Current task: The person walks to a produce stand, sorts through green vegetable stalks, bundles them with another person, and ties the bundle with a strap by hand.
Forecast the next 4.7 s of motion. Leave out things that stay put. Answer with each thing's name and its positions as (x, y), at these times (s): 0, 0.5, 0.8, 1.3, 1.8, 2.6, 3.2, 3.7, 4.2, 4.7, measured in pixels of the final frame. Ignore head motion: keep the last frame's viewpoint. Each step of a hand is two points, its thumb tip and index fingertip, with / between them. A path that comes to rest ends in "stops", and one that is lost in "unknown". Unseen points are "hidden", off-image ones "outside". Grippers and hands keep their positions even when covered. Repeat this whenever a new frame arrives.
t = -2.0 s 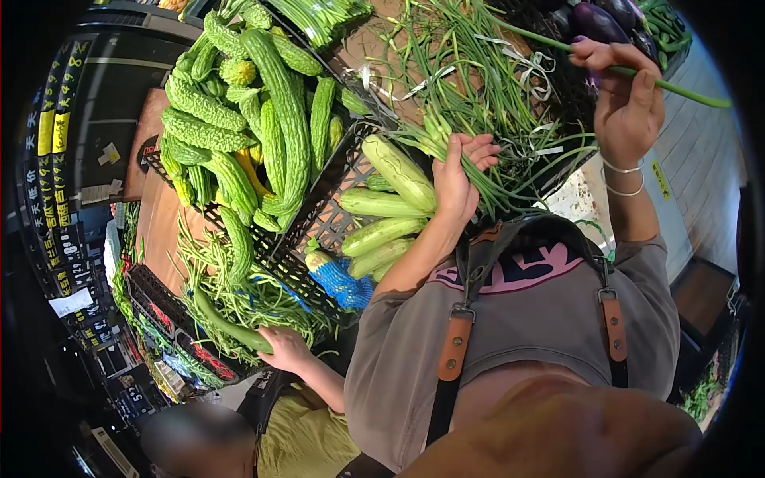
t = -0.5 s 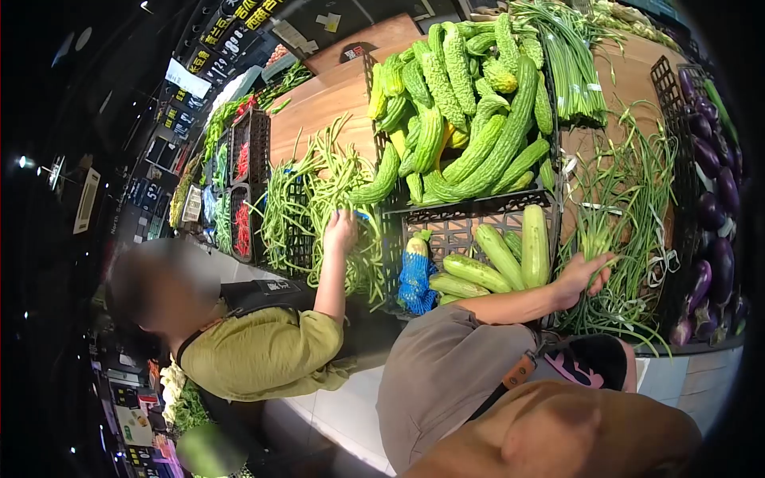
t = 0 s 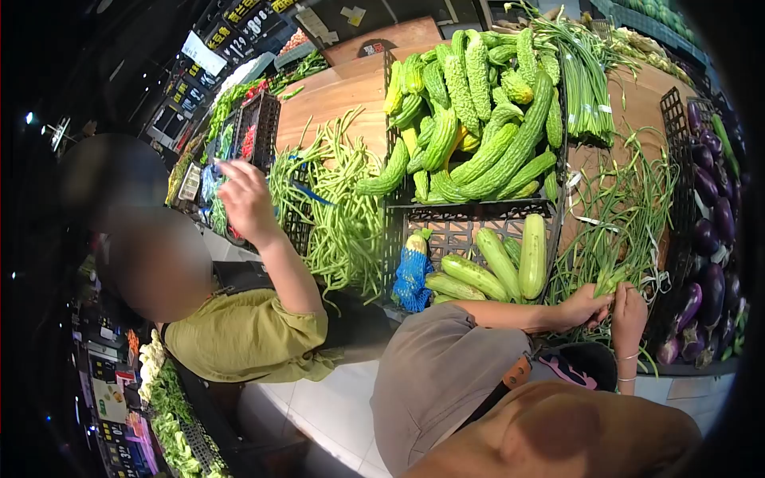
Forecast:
bunch of green garlic scapes: (604, 293) (584, 285) (583, 294) (553, 295) (538, 312) (624, 352) (639, 324) (637, 301) (632, 294) (605, 275)
left hand: (611, 296)/(606, 308) (596, 283)/(593, 294) (594, 292)/(590, 303) (567, 291)/(565, 301) (551, 308)/(554, 318) (629, 358)/(629, 346) (641, 326)/(643, 321) (640, 300)/(641, 292) (634, 295)/(635, 288) (619, 262)/(620, 268)
right hand: (621, 287)/(619, 294) (622, 256)/(634, 244) (607, 275)/(608, 268) (593, 316)/(590, 322) (577, 319)/(579, 327) (584, 347)/(586, 334) (594, 337)/(596, 323) (615, 321)/(616, 319) (615, 316)/(618, 310) (651, 281)/(636, 283)

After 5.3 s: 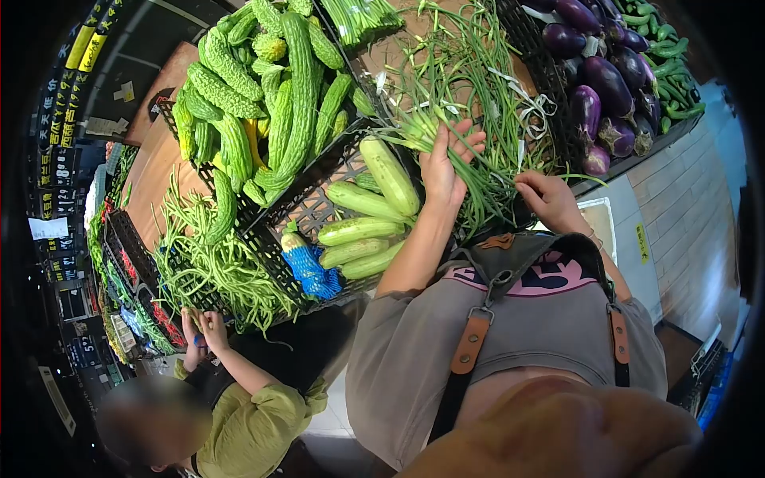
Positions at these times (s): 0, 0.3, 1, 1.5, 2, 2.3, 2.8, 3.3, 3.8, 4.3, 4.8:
bunch of green garlic scapes: (454, 158) (451, 160) (435, 175) (440, 161) (441, 164) (442, 165) (443, 164) (449, 156) (449, 153) (455, 154) (445, 166)
left hand: (438, 126)/(453, 125) (436, 131)/(451, 128) (422, 147)/(434, 150) (428, 136)/(446, 134) (428, 136)/(437, 132) (428, 134)/(439, 133) (429, 131)/(445, 130) (448, 130)/(452, 123) (448, 132)/(464, 136) (460, 133)/(469, 142) (432, 134)/(444, 133)
right hand: (521, 186)/(519, 182) (517, 190)/(517, 185) (469, 74)/(476, 76) (501, 206)/(508, 199) (517, 210)/(523, 204) (521, 205)/(529, 201) (504, 99)/(512, 100) (455, 108)/(456, 115) (452, 121)/(455, 129) (474, 82)/(472, 93) (501, 91)/(504, 89)

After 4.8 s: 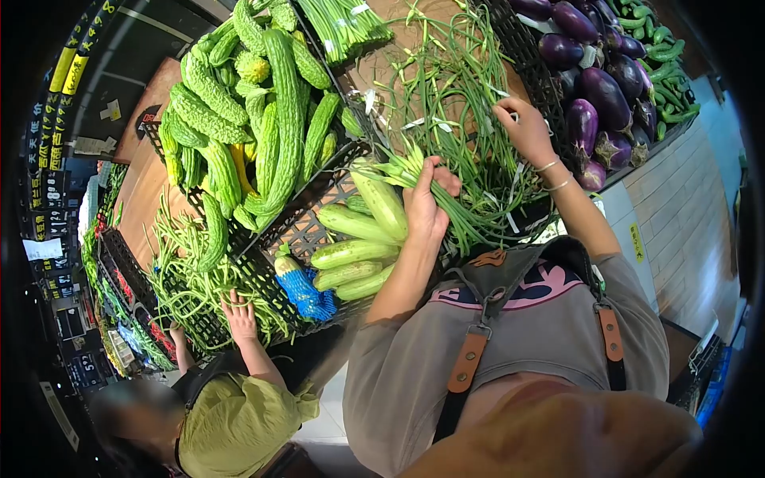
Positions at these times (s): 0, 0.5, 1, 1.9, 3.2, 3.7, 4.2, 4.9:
right hand: (496, 111)/(499, 108) (496, 240)/(502, 233) (545, 256)/(550, 251) (476, 112)/(478, 106) (475, 107)/(478, 98) (492, 120)/(491, 115) (510, 218)/(500, 207) (490, 152)/(488, 137)

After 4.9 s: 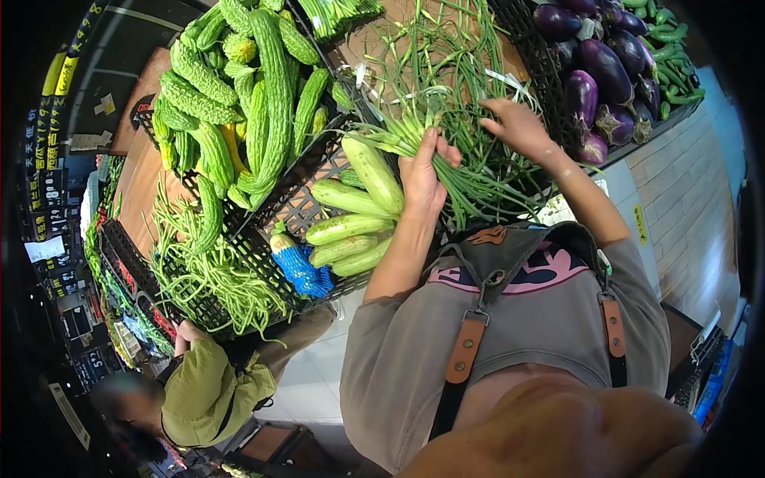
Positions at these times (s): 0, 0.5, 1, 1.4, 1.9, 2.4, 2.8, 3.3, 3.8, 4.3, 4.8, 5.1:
left hand: (428, 127)/(439, 129) (422, 130)/(431, 128) (421, 133)/(431, 132) (432, 132)/(436, 130) (445, 132)/(449, 122) (458, 130)/(460, 129) (453, 135)/(450, 134) (420, 137)/(425, 144) (428, 126)/(439, 126) (422, 134)/(420, 124) (431, 131)/(436, 131) (437, 131)/(435, 132)
right hand: (484, 121)/(482, 106) (477, 101)/(472, 111) (458, 160)/(464, 158) (453, 134)/(451, 132) (449, 100)/(451, 114) (471, 79)/(465, 88) (490, 9)/(481, 10) (438, 37)/(432, 45) (456, 112)/(462, 118) (436, 133)/(436, 140) (442, 99)/(448, 115) (456, 69)/(465, 83)

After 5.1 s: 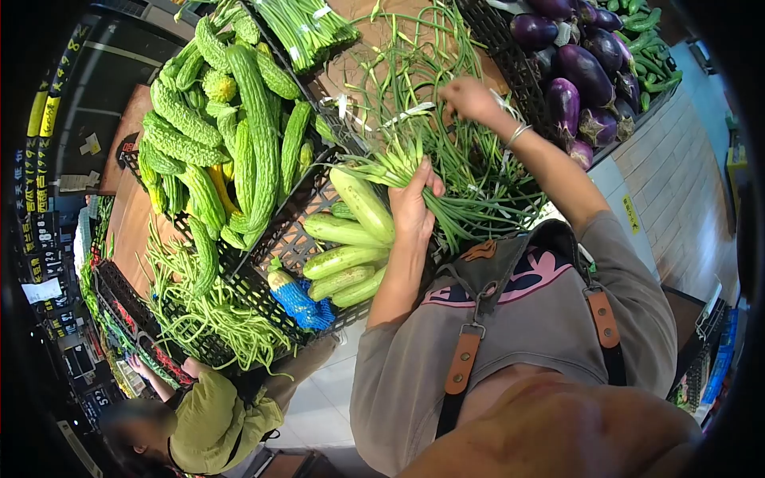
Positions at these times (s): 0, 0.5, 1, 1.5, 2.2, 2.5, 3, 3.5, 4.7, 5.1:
single curved garlic scape: hidden hidden hidden hidden hidden hidden (498, 50) (470, 130) (506, 140) hidden
left hand: (425, 161)/(422, 161) (411, 165)/(420, 170) (407, 161)/(421, 157) (408, 163)/(425, 159) (408, 164)/(416, 164) (412, 165)/(417, 170) (404, 163)/(412, 168) (406, 164)/(421, 158) (415, 174)/(419, 159) (428, 166)/(431, 158)
right hand: (437, 91)/(447, 105) (435, 89)/(439, 102) (463, 146)/(460, 143) (457, 190)/(462, 185) (444, 118)/(452, 116) (442, 92)/(448, 86) (505, 23)/(502, 27) (487, 162)/(479, 170) (534, 181)/(531, 193) (504, 125)/(516, 127)

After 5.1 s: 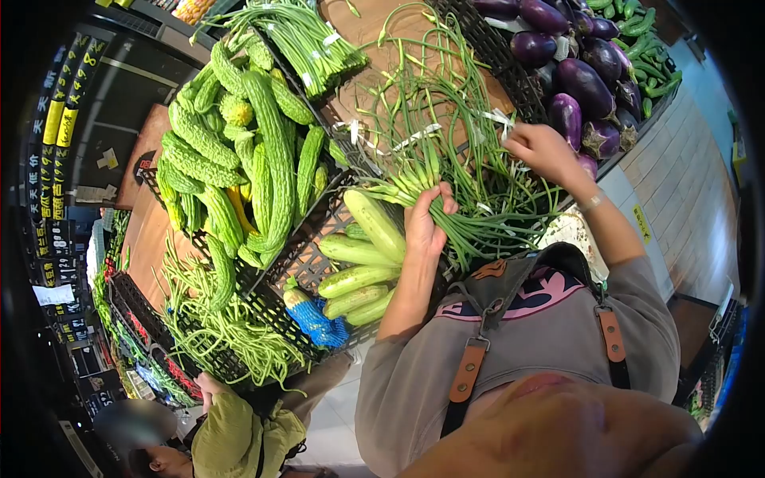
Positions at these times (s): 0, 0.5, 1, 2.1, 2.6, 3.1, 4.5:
bunch of green garlic scapes: (436, 209) (421, 218) (426, 216) (428, 210) stops
left hand: (436, 187)/(439, 180) (417, 191)/(422, 189) (420, 185)/(428, 190) (413, 185)/(420, 182) (419, 186)/(427, 182) (415, 185)/(417, 180) (426, 188)/(433, 185)
right hand: (507, 144)/(519, 146) (451, 95)/(461, 92) (478, 98)/(473, 111) (471, 154)/(467, 156) (457, 209)/(457, 203) (464, 187)/(460, 182) (489, 214)/(485, 208)

